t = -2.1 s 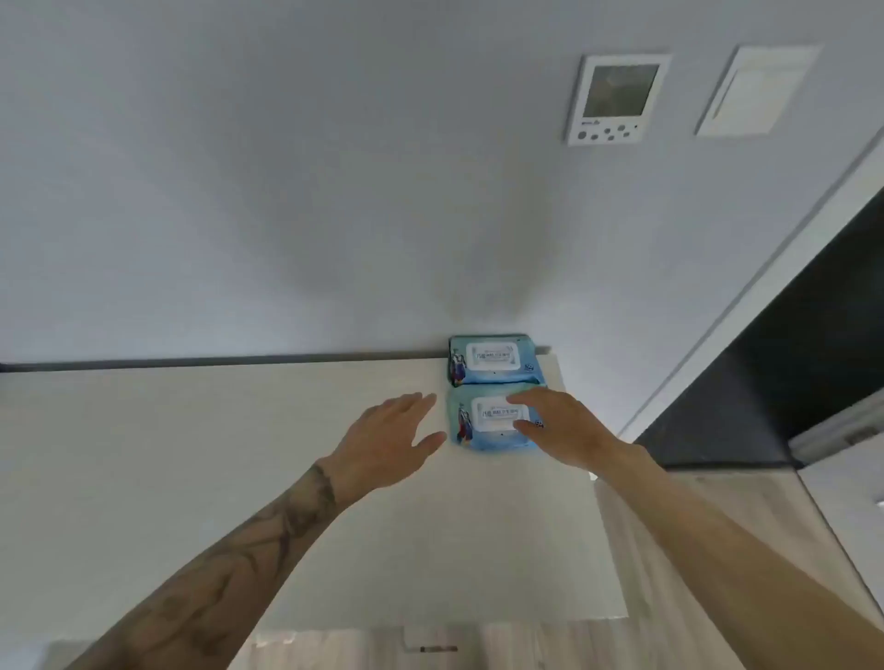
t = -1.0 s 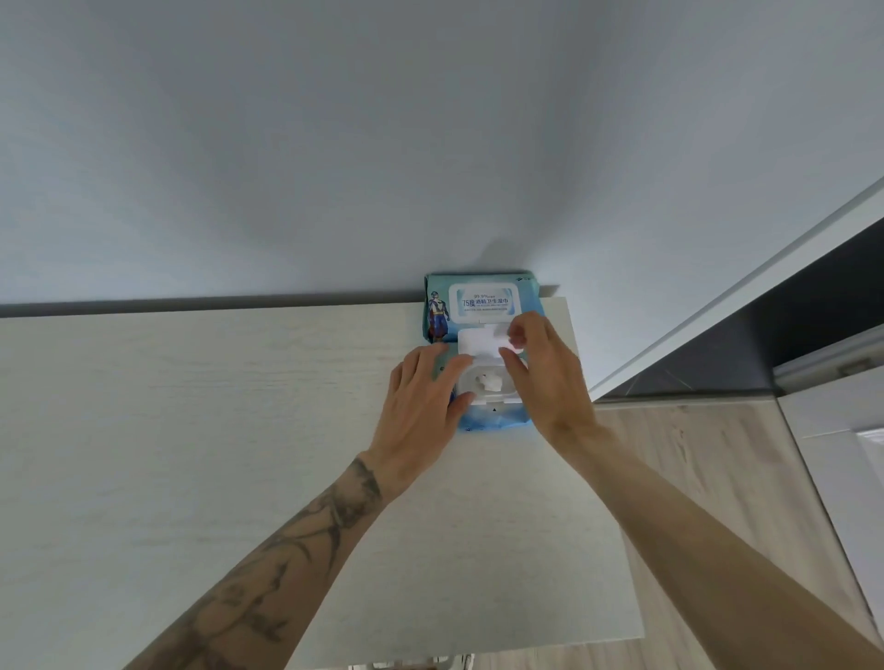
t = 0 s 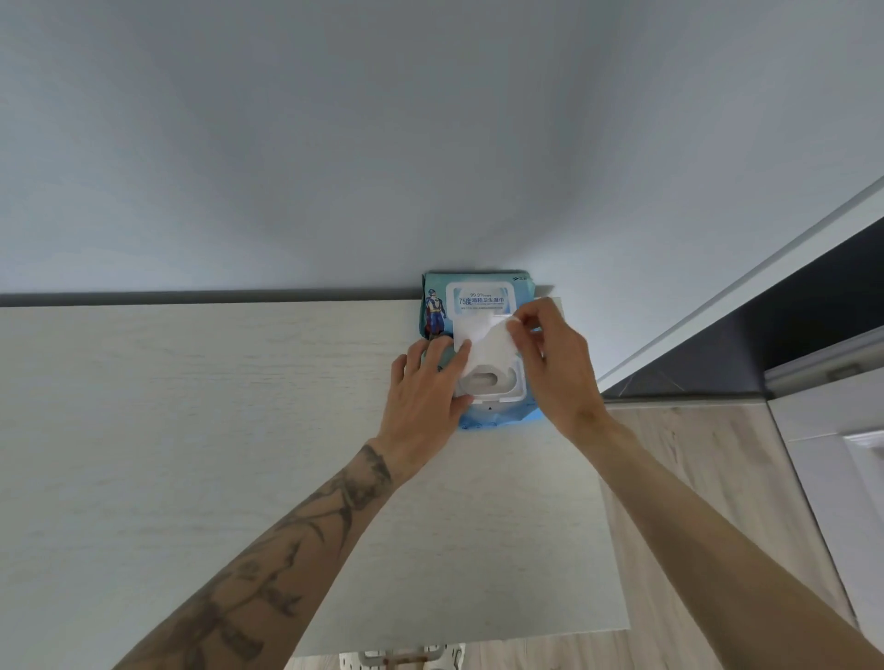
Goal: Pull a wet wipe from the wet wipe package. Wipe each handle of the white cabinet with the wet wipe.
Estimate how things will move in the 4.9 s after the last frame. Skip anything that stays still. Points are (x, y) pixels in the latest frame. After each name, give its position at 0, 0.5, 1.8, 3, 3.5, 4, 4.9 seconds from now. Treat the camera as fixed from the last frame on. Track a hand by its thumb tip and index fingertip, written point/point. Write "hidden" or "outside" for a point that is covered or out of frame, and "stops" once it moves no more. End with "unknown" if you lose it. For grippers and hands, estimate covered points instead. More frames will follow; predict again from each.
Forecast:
white wet wipe: (496, 347) (538, 346) outside outside (424, 668) outside outside
left hand: (470, 389)/(461, 336) (482, 384)/(471, 366) outside (284, 633)/(275, 603) (287, 633)/(269, 605) (297, 627)/(270, 602) (298, 623)/(270, 603)
right hand: (512, 322)/(514, 327) (565, 327)/(567, 332) outside (432, 664)/(433, 654) (439, 656)/(438, 649) (424, 657)/(419, 653) outside/(408, 667)

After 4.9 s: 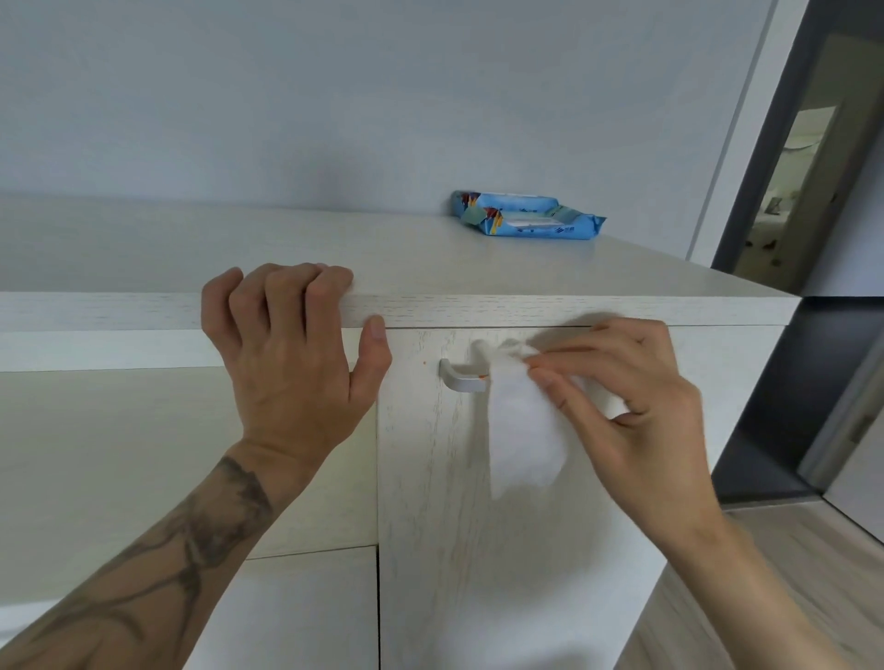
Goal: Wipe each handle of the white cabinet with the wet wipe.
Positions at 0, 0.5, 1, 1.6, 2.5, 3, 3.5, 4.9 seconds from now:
white wet wipe: (526, 419) (552, 426) (503, 432) (477, 428) (445, 431) (452, 429) (456, 423) (481, 432)
right hand: (544, 371)/(532, 363) (539, 378)/(533, 364) (503, 390)/(492, 368) (491, 379)/(483, 368) (452, 371)/(458, 381) (445, 371)/(447, 375) (439, 367)/(443, 373) (475, 385)/(469, 368)

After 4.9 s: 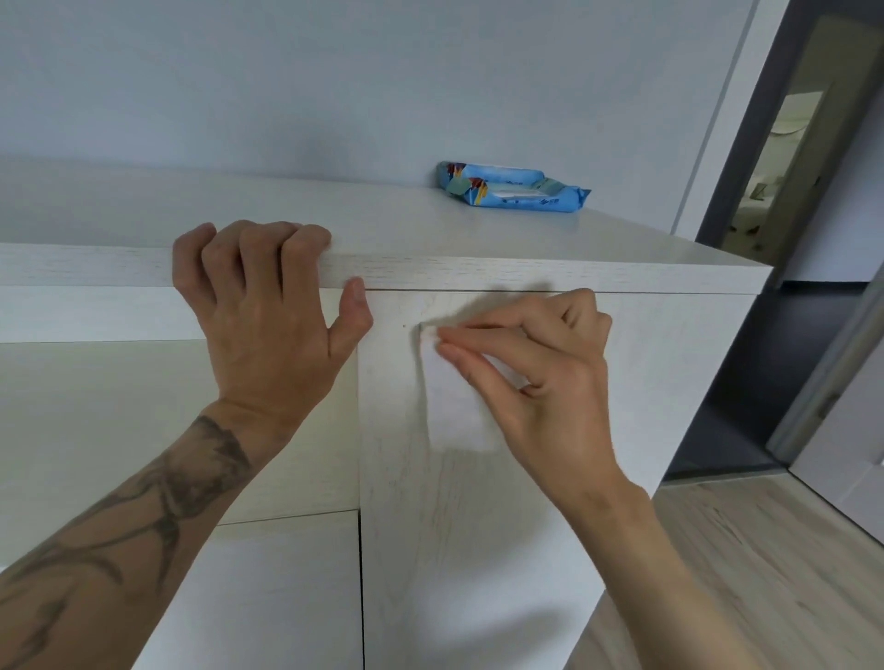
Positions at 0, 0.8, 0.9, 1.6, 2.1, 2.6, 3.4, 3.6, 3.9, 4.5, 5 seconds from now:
white wet wipe: (459, 392) (529, 379) (530, 380) (532, 384) (435, 369) (440, 359) (471, 371) (442, 366) (546, 378) (372, 526) (40, 638)
left hand: (333, 261)/(291, 235) (336, 257)/(290, 232) (336, 259)/(290, 234) (335, 259)/(290, 235) (337, 260)/(296, 236) (337, 262)/(297, 238) (340, 265)/(300, 238) (339, 265)/(299, 239) (339, 265)/(300, 240) (180, 444)/(179, 385) outside
right hand: (454, 347)/(448, 330) (562, 355)/(551, 327) (562, 356)/(552, 326) (557, 348)/(551, 323) (421, 341)/(413, 328) (427, 335)/(422, 329) (479, 347)/(473, 336) (431, 346)/(424, 330) (552, 346)/(550, 332) (378, 488)/(377, 481) (52, 595)/(56, 587)

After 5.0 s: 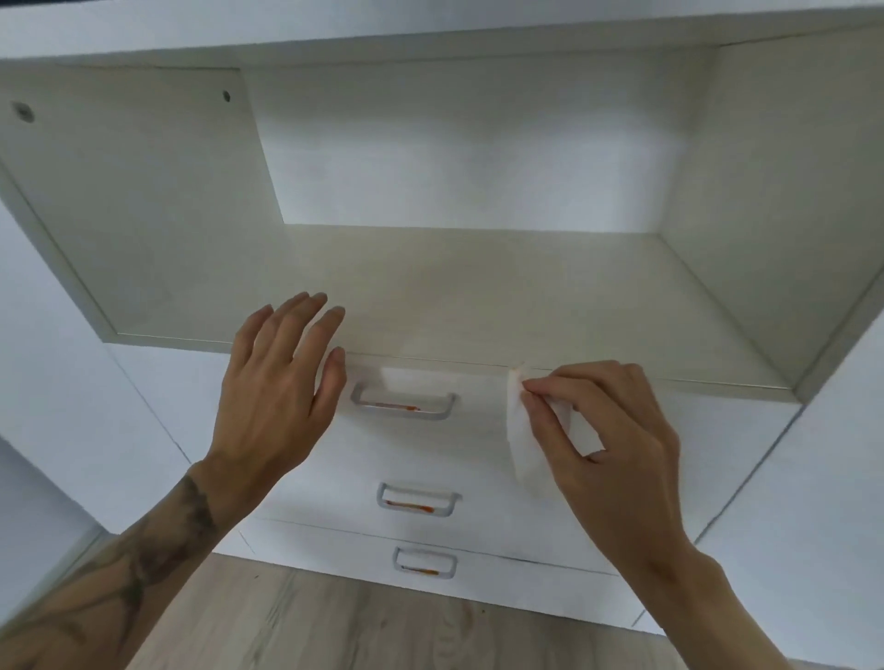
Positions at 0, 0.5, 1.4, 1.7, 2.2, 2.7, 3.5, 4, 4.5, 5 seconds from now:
white wet wipe: (532, 428) (427, 433) (406, 425) (414, 426) (364, 408) (361, 409) (353, 408) (356, 409) (357, 412) (365, 405)
left hand: (330, 344)/(328, 308) (308, 351)/(313, 327) (313, 352)/(318, 328) stops
right hand: (539, 394)/(537, 389) (443, 409)/(430, 395) (412, 414)/(409, 396) (427, 419)/(423, 400) (365, 411)/(369, 398) (367, 412)/(371, 397) (355, 401)/(359, 398) (351, 394)/(353, 395) (349, 389)/(349, 393) (369, 414)/(366, 404)

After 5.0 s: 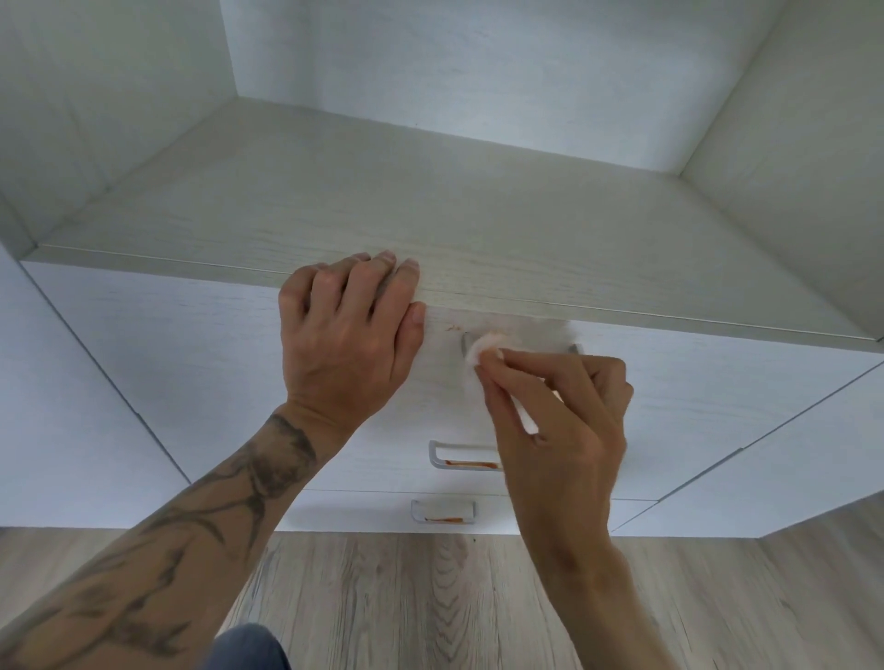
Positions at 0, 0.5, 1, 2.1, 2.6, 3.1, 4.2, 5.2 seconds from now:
white wet wipe: (489, 362) (489, 362) (568, 386) (460, 355) (460, 349) (509, 372) (522, 489) (491, 465)
left hand: (404, 290)/(390, 257) (400, 290)/(387, 257) (399, 290)/(389, 259) (404, 292)/(390, 258) (405, 292)/(388, 259) (404, 291)/(390, 259) (369, 354)/(375, 306) (374, 376)/(380, 331)
right hand: (494, 373)/(494, 361) (501, 376)/(501, 352) (606, 367)/(594, 345) (471, 353)/(466, 344) (457, 343)/(454, 343) (512, 373)/(515, 364) (551, 472)/(544, 448) (505, 473)/(500, 456)

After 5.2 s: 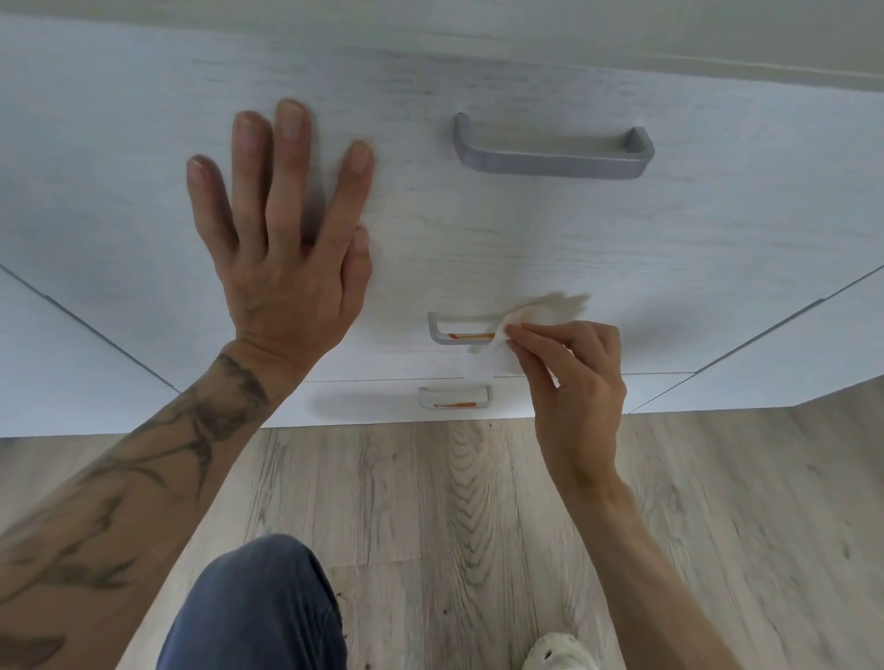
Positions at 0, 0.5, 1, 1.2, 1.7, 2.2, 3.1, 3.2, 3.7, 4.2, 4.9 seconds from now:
white wet wipe: (507, 337) (491, 333) (467, 331) (485, 334) (438, 335) (435, 331) (443, 333) (450, 326) (436, 331) (427, 339) (440, 334)
right hand: (524, 344)/(518, 324) (501, 344)/(495, 326) (478, 347)/(471, 330) (500, 344)/(495, 327) (444, 342)/(443, 326) (437, 332)/(435, 330) (451, 342)/(448, 339) (463, 345)/(462, 345) (461, 341)/(451, 320) (439, 331)/(441, 331) (443, 337)/(442, 337)

